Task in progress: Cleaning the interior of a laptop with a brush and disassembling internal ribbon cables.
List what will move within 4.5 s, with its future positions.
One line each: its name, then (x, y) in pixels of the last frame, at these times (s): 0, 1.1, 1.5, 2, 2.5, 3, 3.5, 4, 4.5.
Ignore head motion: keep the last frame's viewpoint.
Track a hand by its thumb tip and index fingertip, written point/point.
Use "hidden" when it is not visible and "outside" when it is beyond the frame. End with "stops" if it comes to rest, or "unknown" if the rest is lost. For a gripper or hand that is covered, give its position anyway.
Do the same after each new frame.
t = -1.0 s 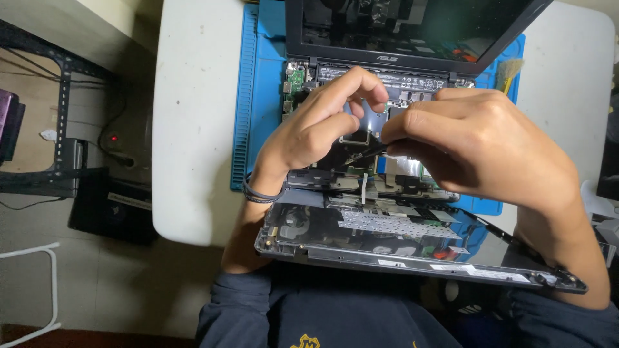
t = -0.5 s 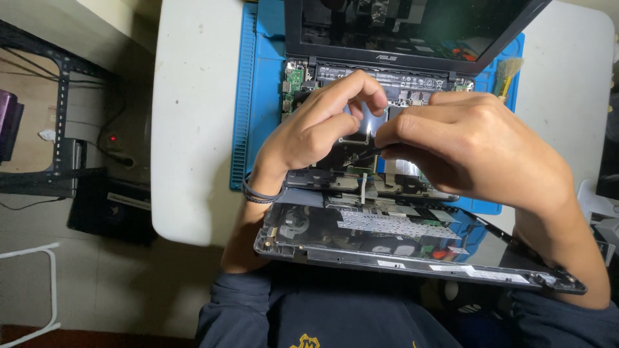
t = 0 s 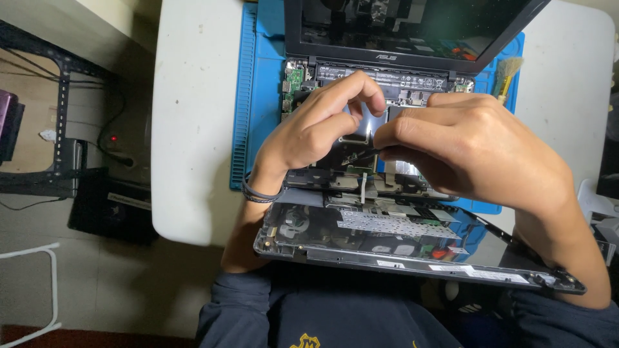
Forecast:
thin black hand tool: (368, 154) (374, 159) (369, 154) (368, 154) (369, 156) (370, 152) (375, 147) (379, 141) (376, 146)
left hand: (355, 120)/(376, 116) (336, 106)/(323, 113) (369, 161)/(360, 144) (381, 160)/(373, 153) (384, 168)/(359, 148) (371, 166)/(373, 162) (381, 159)/(369, 144) (382, 159)/(371, 150) (365, 152)/(373, 147)
right hand: (388, 153)/(385, 146) (383, 171)/(379, 154) (434, 137)/(380, 160) (431, 127)/(374, 149) (435, 125)/(375, 145) (400, 138)/(377, 143) (385, 148)/(382, 134) (387, 143)/(392, 126) (394, 138)/(387, 136)

